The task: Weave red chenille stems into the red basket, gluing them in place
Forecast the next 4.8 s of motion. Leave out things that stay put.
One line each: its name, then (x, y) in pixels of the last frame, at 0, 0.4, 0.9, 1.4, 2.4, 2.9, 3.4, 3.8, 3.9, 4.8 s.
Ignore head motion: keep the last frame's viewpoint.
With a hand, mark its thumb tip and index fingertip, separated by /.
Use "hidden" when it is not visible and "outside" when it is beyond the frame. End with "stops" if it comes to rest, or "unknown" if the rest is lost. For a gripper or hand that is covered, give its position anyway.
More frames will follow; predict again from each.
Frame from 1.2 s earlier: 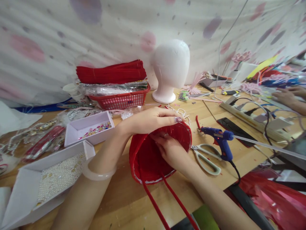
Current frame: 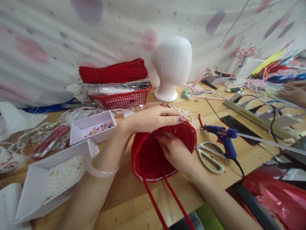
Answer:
right hand: (161, 142)/(149, 136) (162, 142)/(150, 134) (163, 142)/(150, 134) (162, 142)/(150, 134) (162, 144)/(150, 136) (162, 144)/(150, 137) (159, 143)/(150, 138) (160, 145)/(150, 139) (160, 146)/(150, 139) (161, 148)/(149, 142)

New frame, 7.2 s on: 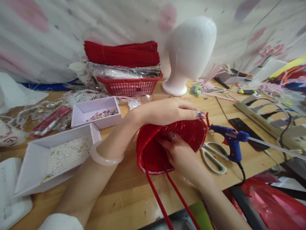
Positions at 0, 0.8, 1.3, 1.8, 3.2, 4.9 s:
left hand: (203, 114)/(198, 121) (202, 114)/(200, 121) (202, 114)/(200, 121) (202, 114)/(200, 122) (202, 109)/(202, 122) (210, 119)/(207, 129)
right hand: (168, 148)/(154, 141) (167, 150)/(154, 146) (170, 157)/(156, 153) (173, 163)/(158, 157) (174, 171)/(162, 166) (167, 182)/(161, 175)

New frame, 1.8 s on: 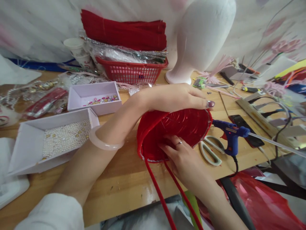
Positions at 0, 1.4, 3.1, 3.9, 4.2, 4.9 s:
left hand: (212, 103)/(206, 113) (212, 98)/(208, 112) (221, 109)/(214, 120) (221, 113)/(217, 121) (222, 113)/(217, 120) (215, 112)/(221, 120)
right hand: (171, 153)/(157, 147) (173, 160)/(161, 155) (165, 170)/(160, 163) (165, 166)/(165, 148) (172, 165)/(165, 147) (153, 165)/(168, 135)

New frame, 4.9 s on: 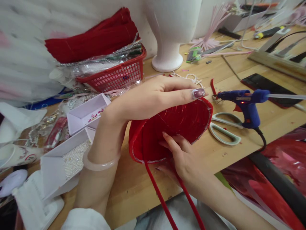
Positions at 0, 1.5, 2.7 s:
left hand: (197, 92)/(211, 98) (198, 93)/(199, 104) (197, 91)/(198, 103)
right hand: (159, 163)/(163, 131) (179, 139)/(174, 127) (179, 140)/(170, 133)

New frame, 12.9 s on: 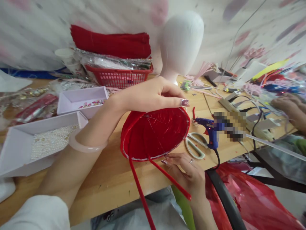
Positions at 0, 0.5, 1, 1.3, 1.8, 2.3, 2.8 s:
red woven chenille basket: (155, 130) (163, 141) (166, 142) (166, 142) (166, 142) (166, 142) (155, 126)
left hand: (183, 104)/(188, 109) (196, 129)/(205, 123) unknown
right hand: (168, 163)/(165, 165) (190, 140)/(182, 148) unknown

